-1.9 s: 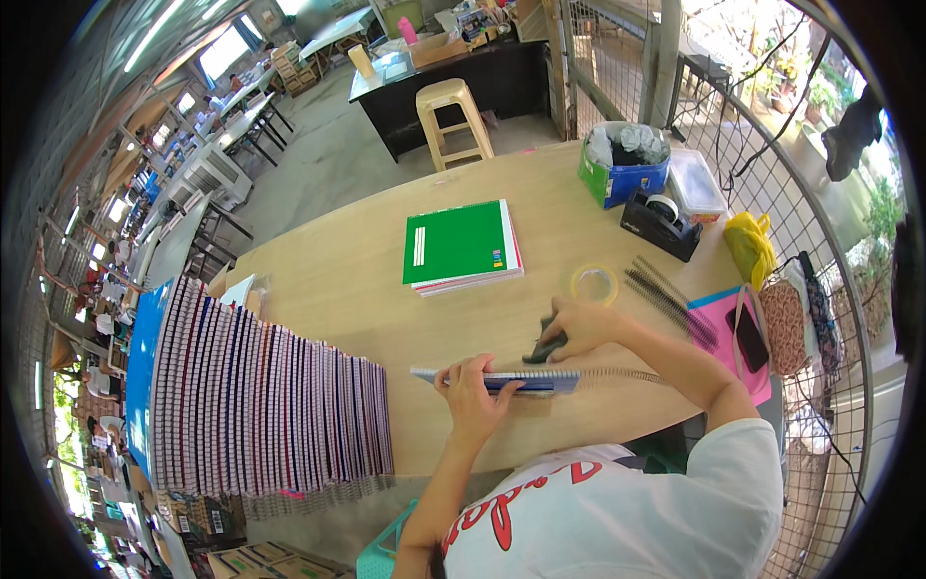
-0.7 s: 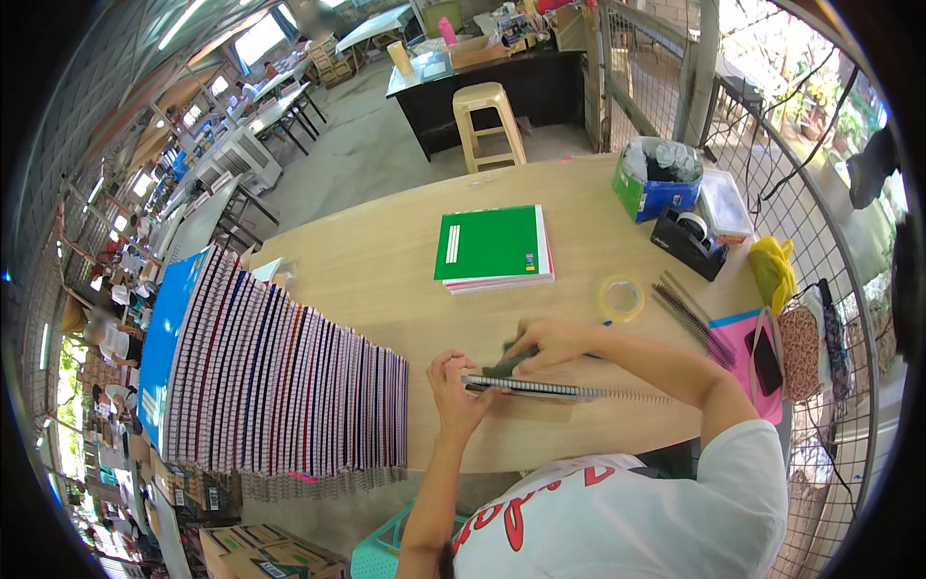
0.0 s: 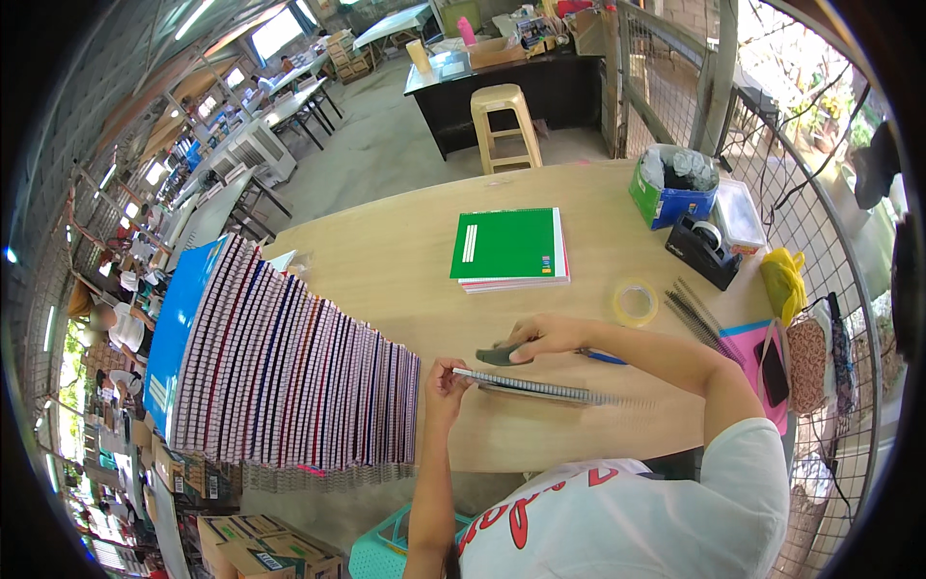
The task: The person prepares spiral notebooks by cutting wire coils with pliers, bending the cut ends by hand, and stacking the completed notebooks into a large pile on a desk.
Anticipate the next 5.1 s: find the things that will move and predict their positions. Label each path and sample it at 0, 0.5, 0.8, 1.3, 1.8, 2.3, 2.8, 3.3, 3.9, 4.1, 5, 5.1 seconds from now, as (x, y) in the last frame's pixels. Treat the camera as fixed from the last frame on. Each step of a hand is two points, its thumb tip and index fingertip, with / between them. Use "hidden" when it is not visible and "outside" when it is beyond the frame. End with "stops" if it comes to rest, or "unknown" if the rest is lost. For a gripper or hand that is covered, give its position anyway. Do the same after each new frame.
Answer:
dark blue notebook: (528, 388) (538, 386) (537, 389) (543, 387) (543, 387) (554, 375) (479, 349) (182, 284) (188, 329) (186, 326) (179, 325) (179, 325)
dark rubber pad: (499, 353) (503, 343) (531, 325) stops
blue-handled pliers: (598, 355) (598, 355) (593, 350) (485, 343) (468, 364) (596, 350) (608, 350) stops
slotted wooden notebook holder: (535, 404) (535, 404) (535, 404) (535, 404) (535, 404) (535, 404) (535, 404) (535, 404) (535, 404) (535, 404) (533, 382) (534, 373)
wire spiral coil: (553, 388) (549, 377) (547, 384) (551, 379) (550, 378) (507, 354) (434, 311) (319, 238) (215, 338) (207, 337) hidden hidden
left hand: (475, 377)/(460, 366) (476, 378)/(458, 364) (474, 378)/(465, 366) (478, 371)/(469, 362) (482, 371)/(471, 363) (495, 370)/(488, 364) (137, 428)/(144, 434) (136, 397)/(140, 377) (136, 389)/(136, 373) (134, 381)/(144, 368) (452, 256)/(439, 256) (453, 250)/(442, 255)
right hand: (515, 374)/(497, 361) (509, 361)/(500, 346) (589, 371)/(584, 332) (507, 350)/(487, 328) (488, 365)/(489, 353) (587, 349)/(582, 320) (560, 303)/(532, 234) unknown

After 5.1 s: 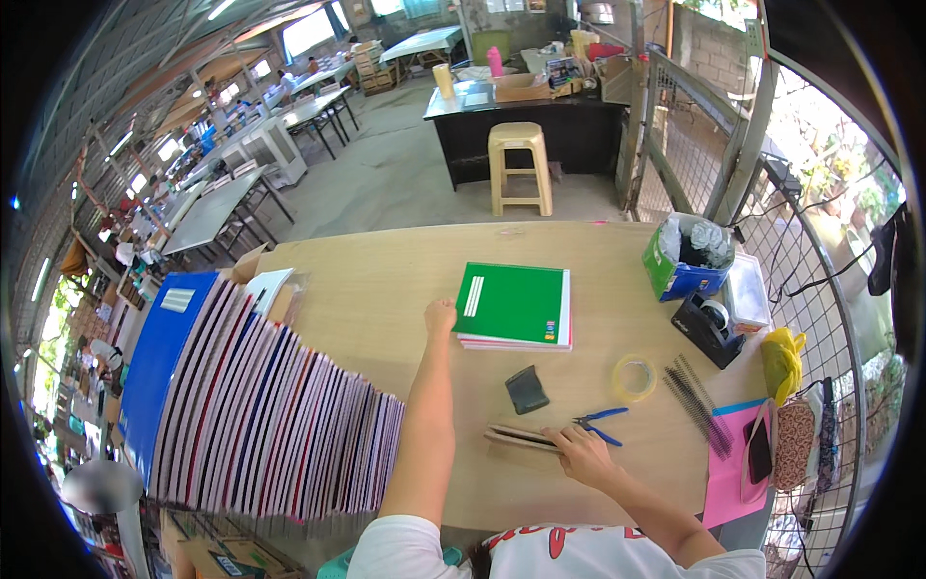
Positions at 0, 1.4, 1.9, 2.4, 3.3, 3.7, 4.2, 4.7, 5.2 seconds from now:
green notebook: (511, 304) (465, 433) (535, 430) (544, 443) (507, 429) (512, 440) (509, 438) (514, 446) (518, 446)
slotted wooden notebook holder: (530, 441) (524, 459) stops
wire spiral coil: hidden hidden hidden hidden hidden (630, 437) (625, 444) (618, 463) (638, 462)
left hand: (464, 299)/(451, 301) (440, 405)/(426, 380) (491, 428)/(483, 402) (509, 464)/(481, 438) (622, 435)/(610, 411) (594, 452)/(599, 445) (591, 448)/(596, 441) (598, 469)/(601, 462) (610, 463)/(608, 453)
right hand: (566, 456)/(548, 433) (517, 423)/(519, 414) (580, 443)/(586, 427) (571, 456)/(576, 431) (674, 405)/(665, 394) (626, 436)/(620, 430) (616, 452)/(613, 439) (612, 442)/(607, 419) (538, 412)/(539, 378)

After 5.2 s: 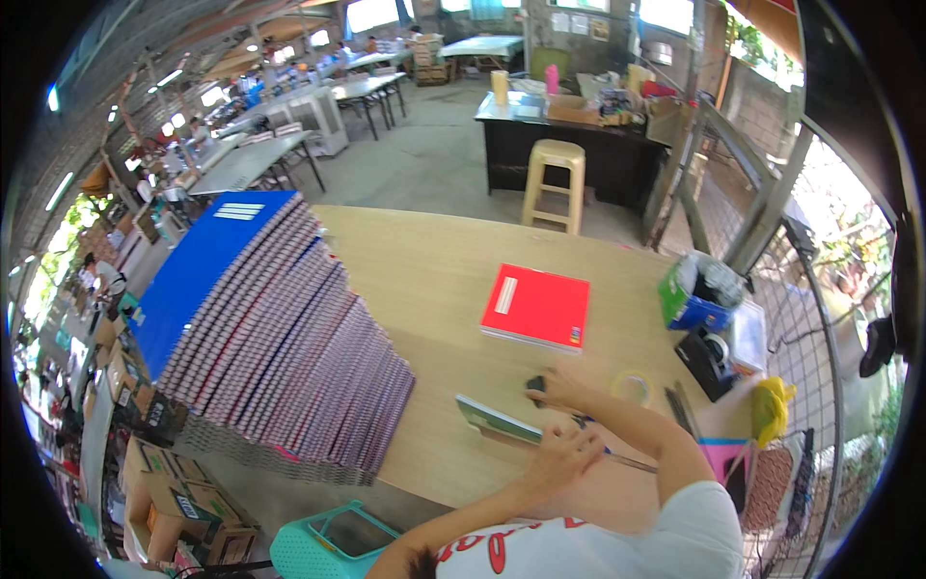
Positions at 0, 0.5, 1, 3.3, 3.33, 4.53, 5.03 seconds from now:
dark rubber pad: (537, 389) (552, 392) (596, 403) (601, 443) (600, 439) (617, 432) (618, 444)
wire spiral coil: (625, 460) (629, 479) (624, 464) (623, 469) (624, 464) (630, 470) (629, 472)
left hand: (598, 457)/(599, 447) (598, 467)/(602, 455) (575, 458)/(577, 445) (572, 453)/(570, 440) (572, 452)/(570, 439) (591, 459)/(594, 446) (565, 444)/(569, 437)
right hand: (532, 407)/(538, 375) (575, 408)/(534, 383) (613, 408)/(597, 404) (606, 454)/(596, 435) (598, 454)/(592, 435) (622, 440)/(612, 424) (629, 446)/(604, 440)

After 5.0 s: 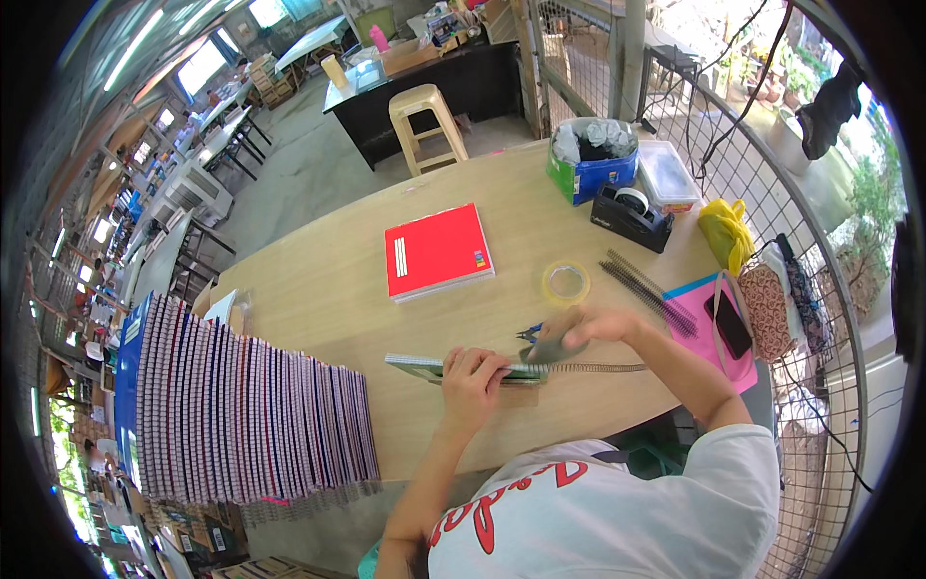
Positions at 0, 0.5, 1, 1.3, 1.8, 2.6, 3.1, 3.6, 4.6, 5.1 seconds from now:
dark rubber pad: (550, 349) (537, 346) (595, 320) (622, 322) stops
blue-handled pliers: (532, 333) (532, 333) (532, 333) (543, 335) (652, 324) (545, 427) (542, 433) (545, 402) (584, 396) (608, 390)
wire spiral coil: (586, 368) (580, 363) (592, 363) (586, 366) (595, 364) (569, 351) (583, 376) (564, 350) (581, 364) (583, 372)
left hand: (504, 370)/(502, 363) (512, 377)/(509, 361) (534, 374)/(533, 361) (544, 373)/(540, 359) (536, 377)/(538, 361) (526, 366)/(531, 356) (526, 385)/(537, 374) (526, 365)/(535, 353) (535, 373)/(533, 365) (536, 383)/(528, 373)
right hand: (563, 345)/(541, 349) (545, 354)/(530, 339) (600, 339)/(603, 315) (554, 361)/(535, 328) (637, 334)/(641, 309) (547, 410)/(571, 387) (546, 414)/(570, 394) (543, 393)/(568, 374) (576, 404)/(590, 393) (644, 331)/(619, 316)

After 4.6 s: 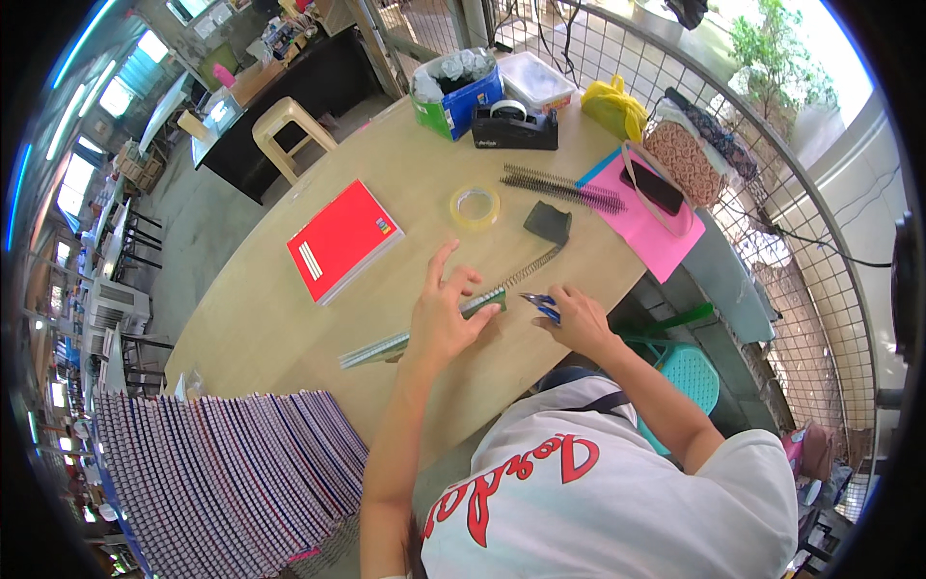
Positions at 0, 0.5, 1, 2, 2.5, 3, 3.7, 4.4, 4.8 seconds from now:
green notebook: (414, 337) (411, 336) (415, 330) (424, 330) (427, 334) (431, 329) (426, 328) (430, 330) (433, 325)
dark rubber pad: (547, 221) (546, 224) (478, 257) (450, 276) (428, 305) (404, 299) (382, 315) (426, 302) (426, 302)
blue-handled pliers: (543, 304) (565, 291) (565, 291) (565, 291) (565, 291) (565, 291) (565, 291) (565, 291) (558, 229)
wire spiral coil: (524, 271) (530, 278) (518, 274) (497, 292) (478, 309) (470, 307) (449, 312) (441, 318) (437, 312)
left hand: (482, 300)/(476, 292) (488, 310)/(475, 304) (469, 312)/(458, 310) (452, 320)/(420, 319) (419, 337)/(378, 345) (416, 337)/(371, 339) (410, 338)/(346, 334) (373, 358)/(355, 351) (366, 350)/(355, 344)
right hand: (540, 317)/(548, 300) (573, 224)/(542, 220) (493, 269)/(472, 268) (459, 291)/(444, 282) (444, 314)/(427, 318) (416, 313)/(409, 313) (383, 322)/(380, 317) (455, 283)/(445, 263) (557, 242)/(556, 220)

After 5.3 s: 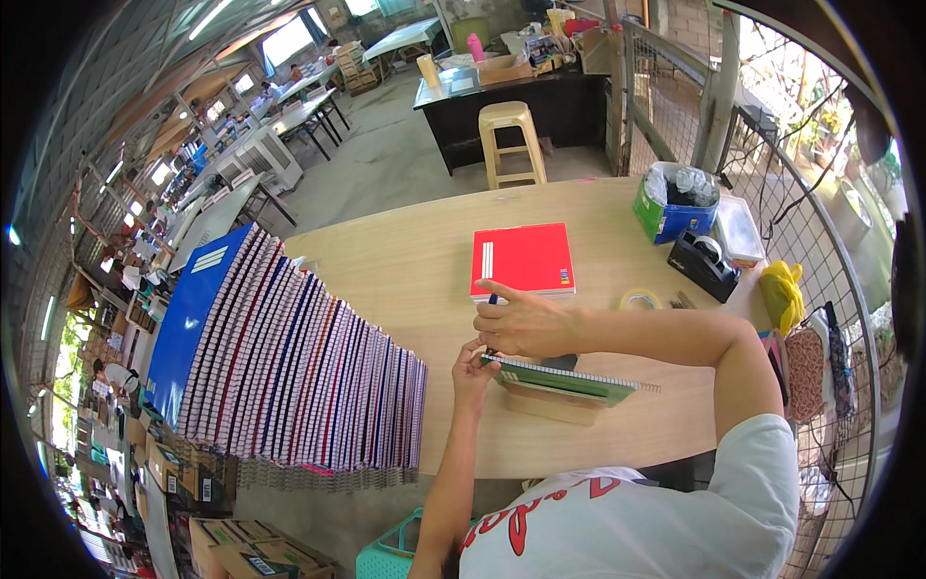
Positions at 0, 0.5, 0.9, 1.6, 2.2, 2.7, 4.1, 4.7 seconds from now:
green notebook: (560, 382) (562, 383) (557, 382) (151, 221) (176, 306) (171, 305) hidden hidden
blue-handled pliers: (491, 326) (488, 352) (538, 345) (691, 197) (634, 346) (624, 364) (653, 342) (653, 342)
left hand: (500, 361)/(484, 338) (502, 360)/(480, 334) (511, 359)/(481, 331) (73, 288)/(60, 270) (165, 347)/(147, 341) (287, 436)/(240, 399) (534, 297)/(535, 284) (482, 280)/(477, 282)
right hand: (505, 344)/(498, 338) (507, 352)/(501, 341) (539, 366)/(533, 339) (658, 196)/(674, 164) (628, 354)/(634, 332) (622, 374)/(629, 347) (597, 388)/(587, 353) (552, 274)/(571, 270)

